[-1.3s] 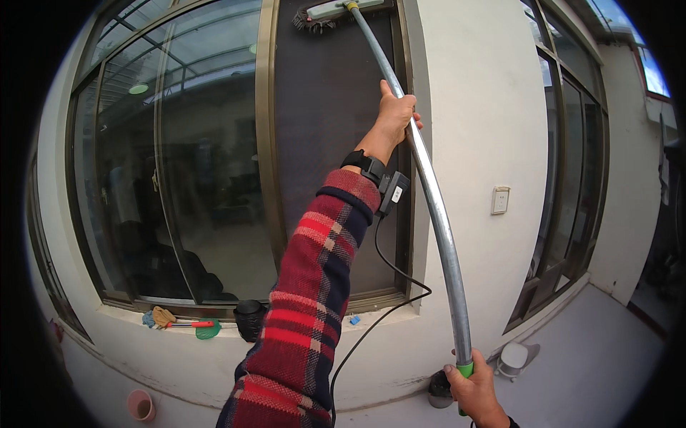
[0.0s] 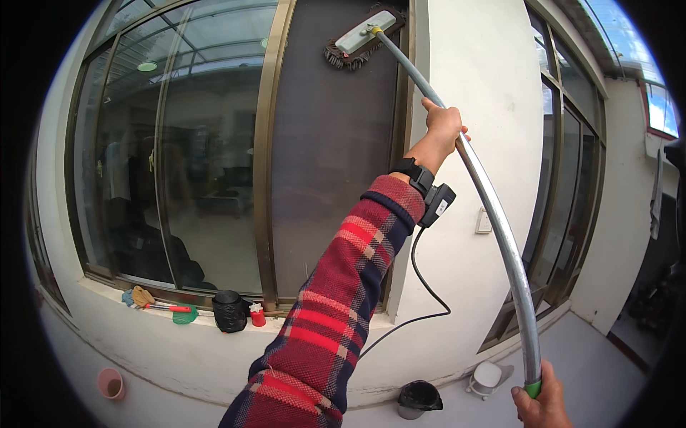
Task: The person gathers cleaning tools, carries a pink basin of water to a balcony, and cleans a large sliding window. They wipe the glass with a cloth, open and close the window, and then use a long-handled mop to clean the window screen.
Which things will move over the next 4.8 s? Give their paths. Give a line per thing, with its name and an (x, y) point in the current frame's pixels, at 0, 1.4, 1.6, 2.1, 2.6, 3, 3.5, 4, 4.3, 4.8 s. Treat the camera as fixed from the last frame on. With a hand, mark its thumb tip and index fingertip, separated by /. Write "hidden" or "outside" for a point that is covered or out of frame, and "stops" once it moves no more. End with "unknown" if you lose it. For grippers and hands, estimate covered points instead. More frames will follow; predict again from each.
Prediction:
long-handled flat mop: (463, 148) (452, 213) (432, 252) (402, 326) (409, 208) (421, 162) (419, 193) (396, 223) (387, 269) (394, 316)
left hand: (455, 115)/(439, 102) (481, 246)/(448, 223) (475, 299)/(443, 279) (450, 379)/(419, 364) (452, 278)/(417, 248) (414, 132)/(387, 104) (414, 162)/(383, 136) (426, 256)/(392, 235) (430, 317)/(396, 301) (437, 364)/(405, 349)
right hand: (521, 385)/(528, 374) (529, 427)/(535, 424) outside outside outside (464, 373)/(466, 362) (463, 394)/(467, 393) outside outside outside

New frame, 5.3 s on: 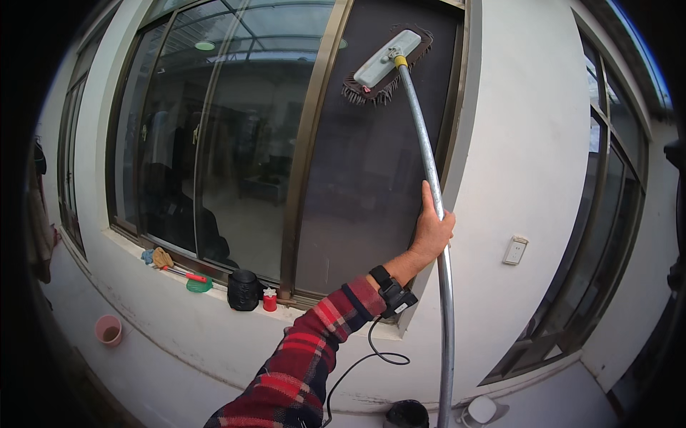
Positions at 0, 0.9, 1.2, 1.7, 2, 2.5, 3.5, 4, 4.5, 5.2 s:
long-handled flat mop: (430, 166) (445, 201) (433, 242) (417, 348) (407, 365) (413, 335) (370, 351) (374, 337) (351, 319) (350, 349)
left hand: (451, 215)/(423, 185) (444, 168)/(421, 141) (449, 274)/(423, 247) (440, 390)/(417, 370) (431, 413)/(410, 394) (433, 369)/(427, 373) (388, 379)/(383, 379) (395, 370)/(390, 372) (368, 338)/(363, 341) (368, 371)/(363, 372)
right hand: outside (447, 408)/(451, 399) outside outside outside outside outside outside outside outside

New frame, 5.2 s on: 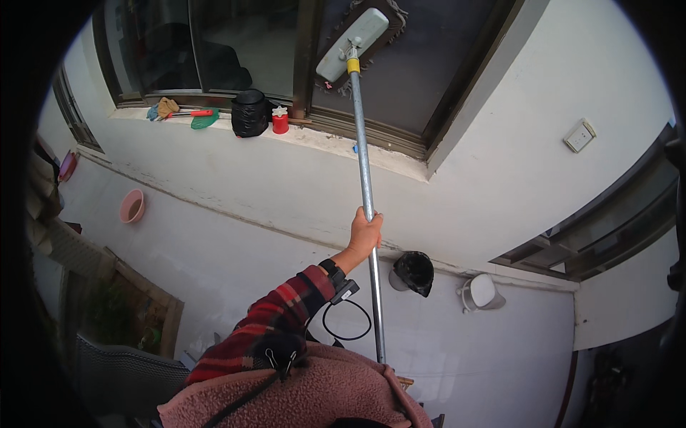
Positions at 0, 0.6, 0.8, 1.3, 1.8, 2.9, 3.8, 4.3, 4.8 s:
long-handled flat mop: (366, 182) (385, 184) (397, 188) (436, 192) (391, 178) (456, 220) (380, 225) (246, 269) (246, 291)
left hand: (381, 214)/(375, 214) (403, 221)/(397, 222) (412, 229)/(405, 231) (450, 263)/(443, 266) (413, 204)/(409, 211) (470, 259)/(465, 265) (414, 282)/(410, 291) (260, 264)/(262, 272) (239, 268)/(237, 277)
right hand: (400, 380)/(409, 376) (415, 384)/(423, 378) (425, 386)/(434, 381) (436, 390)/(444, 385) (443, 404)/(452, 400) (438, 424)/(447, 422) (425, 425)/(430, 424) (433, 407)/(434, 404) (421, 399)/(420, 395)

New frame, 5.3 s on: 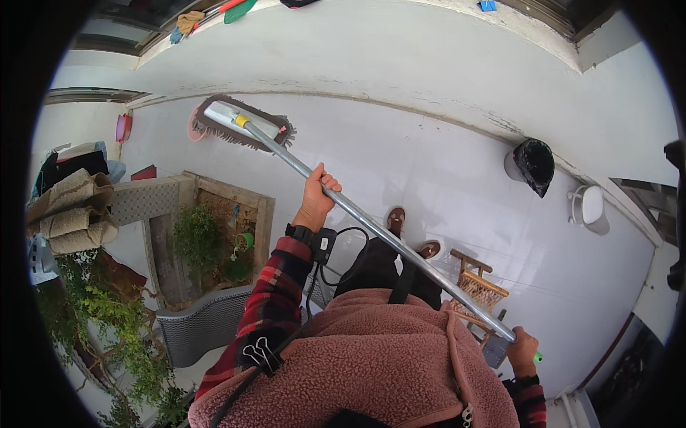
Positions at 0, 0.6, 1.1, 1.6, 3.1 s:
long-handled flat mop: (337, 197) (338, 196) (345, 153) (395, 178) outside
left hand: (322, 164)/(321, 173) (325, 167)/(327, 176) (378, 167)/(391, 178) (165, 131)/(191, 120) outside
right hand: (510, 336)/(511, 333) (512, 329)/(514, 320) (445, 219)/(446, 200) (501, 292)/(506, 273) (503, 262)/(523, 245)

